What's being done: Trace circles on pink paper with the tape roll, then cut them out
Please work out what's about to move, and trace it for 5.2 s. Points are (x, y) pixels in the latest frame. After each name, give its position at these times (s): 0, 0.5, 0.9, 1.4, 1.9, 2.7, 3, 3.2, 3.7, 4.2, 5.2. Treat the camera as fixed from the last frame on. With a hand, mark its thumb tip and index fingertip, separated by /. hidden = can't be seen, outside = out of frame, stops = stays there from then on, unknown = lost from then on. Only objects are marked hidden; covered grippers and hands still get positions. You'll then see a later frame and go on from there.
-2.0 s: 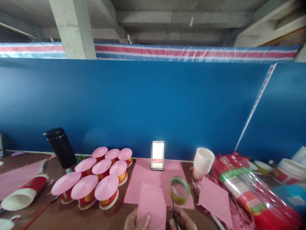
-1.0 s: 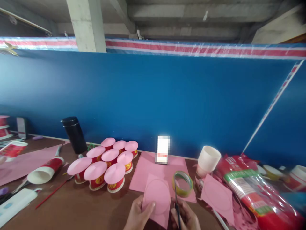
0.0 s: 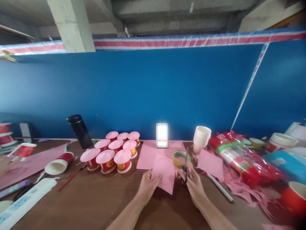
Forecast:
pink paper square with traced circle: (164, 172) (170, 183) (171, 177) (168, 175) (165, 172) (156, 165) stops
black-handled scissors: (185, 170) (187, 167) (189, 166) (188, 167) (186, 167) (173, 179) stops
left hand: (162, 174)/(164, 172) (167, 182)/(168, 177) (164, 174)/(167, 168) (167, 178)/(167, 171) (166, 176)/(166, 171) (157, 168)/(157, 163) (158, 168)/(156, 163) (159, 169)/(157, 164) stops
right hand: (179, 171)/(181, 165) (181, 170)/(181, 164) (183, 169)/(184, 162) (181, 170)/(184, 163) (179, 170)/(181, 163) (171, 183)/(170, 178) (171, 182)/(169, 176) (170, 183)/(169, 178) (170, 182)/(168, 177) stops

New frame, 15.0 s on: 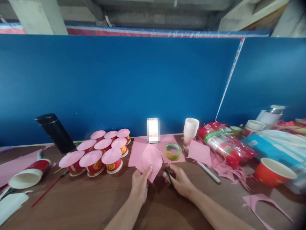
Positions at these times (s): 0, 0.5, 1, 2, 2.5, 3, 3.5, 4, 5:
pink paper square with traced circle: (150, 161) (150, 162) (150, 162) (147, 160) (147, 163) (149, 169) (148, 167) stops
black-handled scissors: (166, 171) (167, 170) (166, 170) (165, 171) (170, 173) (174, 169) (173, 168) (172, 169) (171, 171)
left hand: (154, 165)/(152, 163) (153, 164)/(152, 163) (153, 166)/(151, 161) (150, 163)/(148, 160) (149, 167)/(148, 161) (151, 174)/(150, 166) (151, 174)/(150, 165) (152, 171)/(151, 164) (152, 171)/(152, 164)
right hand: (164, 173)/(164, 172) (164, 172)/(163, 173) (164, 172)/(164, 173) (163, 176)/(161, 170) (166, 174)/(165, 167) (171, 170)/(170, 167) (170, 171)/(169, 167) (170, 170)/(168, 167) (169, 171)/(167, 167)

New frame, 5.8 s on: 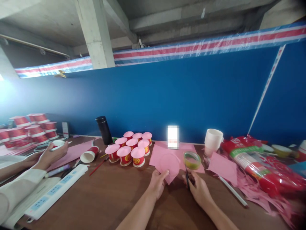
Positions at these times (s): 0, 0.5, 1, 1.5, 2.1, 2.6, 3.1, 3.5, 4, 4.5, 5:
pink paper square with traced circle: (168, 165) (169, 165) (165, 159) (165, 157) (164, 157) (164, 158) (169, 161) (170, 163) stops
left hand: (170, 170)/(170, 165) (170, 169)/(170, 166) (167, 163)/(166, 162) (167, 162)/(165, 161) (166, 161)/(166, 161) (167, 162)/(167, 162) (172, 165)/(171, 161) (174, 168)/(173, 164) (174, 167)/(175, 165) (174, 167)/(175, 168) (174, 168)/(175, 168)
right hand: (185, 176)/(183, 172) (185, 175)/(184, 172) (183, 175)/(183, 172) (180, 179)/(178, 176) (180, 179)/(177, 175) (180, 178)/(178, 176) (181, 177)/(179, 174) (182, 175)/(181, 174) (183, 175)/(181, 173) (183, 176)/(180, 172) (182, 175)/(181, 175)

